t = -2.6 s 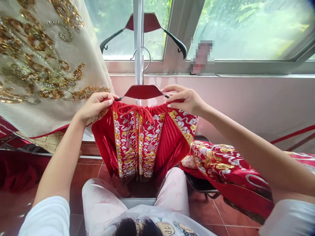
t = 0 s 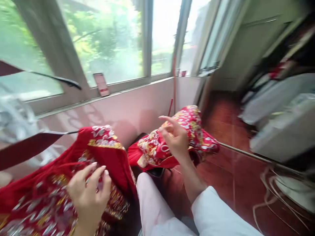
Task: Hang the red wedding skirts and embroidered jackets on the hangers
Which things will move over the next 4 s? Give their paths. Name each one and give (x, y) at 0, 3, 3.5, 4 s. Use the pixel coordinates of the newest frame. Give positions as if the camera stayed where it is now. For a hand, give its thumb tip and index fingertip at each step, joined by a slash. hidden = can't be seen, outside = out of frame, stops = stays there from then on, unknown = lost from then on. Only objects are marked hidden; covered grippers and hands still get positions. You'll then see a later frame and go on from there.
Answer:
red and gold embroidered jacket: (182, 131) hidden outside hidden
dark red hanger with black arms: (27, 148) (27, 148) (27, 148) (31, 156)

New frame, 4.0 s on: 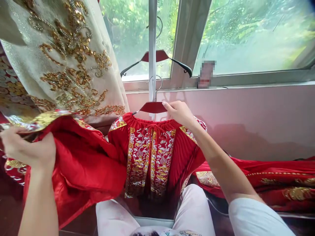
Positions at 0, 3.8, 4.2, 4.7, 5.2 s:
red and gold embroidered jacket: (71, 164) (129, 133) (129, 128) (132, 128) (134, 128)
dark red hanger with black arms: (153, 108) (171, 111) (155, 105) stops
left hand: (52, 135)/(34, 131) (169, 118)/(167, 109) (174, 110)/(174, 107) (173, 107)/(175, 107) (172, 101)/(175, 104)
right hand: (163, 102)/(166, 109) (173, 116)/(170, 116) (175, 107)/(173, 99) unknown

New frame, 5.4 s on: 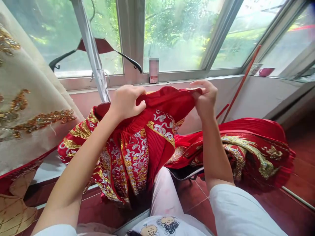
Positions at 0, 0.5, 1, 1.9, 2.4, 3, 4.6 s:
red pleated skirt with embroidered panels: (138, 157) (134, 155) (122, 129) stops
red and gold embroidered jacket: (108, 138) (110, 139) (109, 151) (121, 156) (116, 157) (118, 157) (120, 151)
left hand: (144, 105)/(145, 99) (143, 115)/(151, 110) (140, 128)/(142, 129) (92, 113)/(90, 119) (78, 105)/(65, 122) (98, 116)/(100, 119) (119, 155)/(119, 155)
right hand: (186, 93)/(184, 90) (183, 84)/(177, 83) (147, 161)/(141, 151) (145, 111)/(142, 114) (121, 105)/(130, 112) (126, 118)/(124, 118) (120, 151)/(121, 158)

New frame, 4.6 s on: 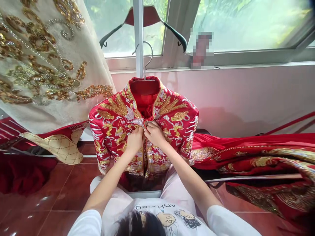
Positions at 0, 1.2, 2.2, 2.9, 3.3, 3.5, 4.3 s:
left hand: (143, 133)/(143, 133) (138, 163)/(138, 160) (137, 170)/(135, 170) unknown
right hand: (146, 129)/(146, 136) (145, 156)/(145, 152) (153, 168)/(154, 168) (147, 173)/(148, 167) (147, 173)/(149, 167) (148, 172)/(150, 166) (147, 170)/(149, 164)

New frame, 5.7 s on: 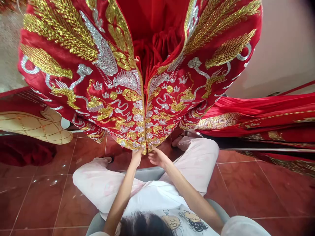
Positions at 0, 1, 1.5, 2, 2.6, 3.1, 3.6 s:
red and gold embroidered jacket: (145, 95) (138, 102) (139, 100) (139, 104) (139, 101) (138, 106) (139, 103)
left hand: (144, 145)/(141, 140) (140, 142)/(138, 137) (140, 140)/(138, 137) (143, 148)/(140, 147) (66, 45)/(53, 38) (57, 63)/(54, 58) (47, 63)/(54, 69)
right hand: (150, 146)/(149, 151) (138, 135)/(144, 138) (135, 109)/(138, 115) unknown

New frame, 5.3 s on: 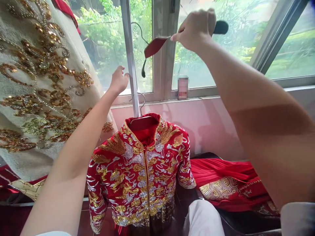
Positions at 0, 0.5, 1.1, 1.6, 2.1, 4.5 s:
dark red hanger with black arms: (156, 46) (152, 71) (145, 125) (146, 117) (142, 126) (188, 130)
red skirt with gold wave embroidery: (226, 180) (226, 180) (226, 180) (226, 180) (226, 180) (191, 175)
left hand: (127, 73)/(126, 68) (133, 64)/(127, 53) (101, 152)/(103, 147) (106, 131)/(108, 136) (99, 147)/(101, 147) (155, 160)/(154, 148)

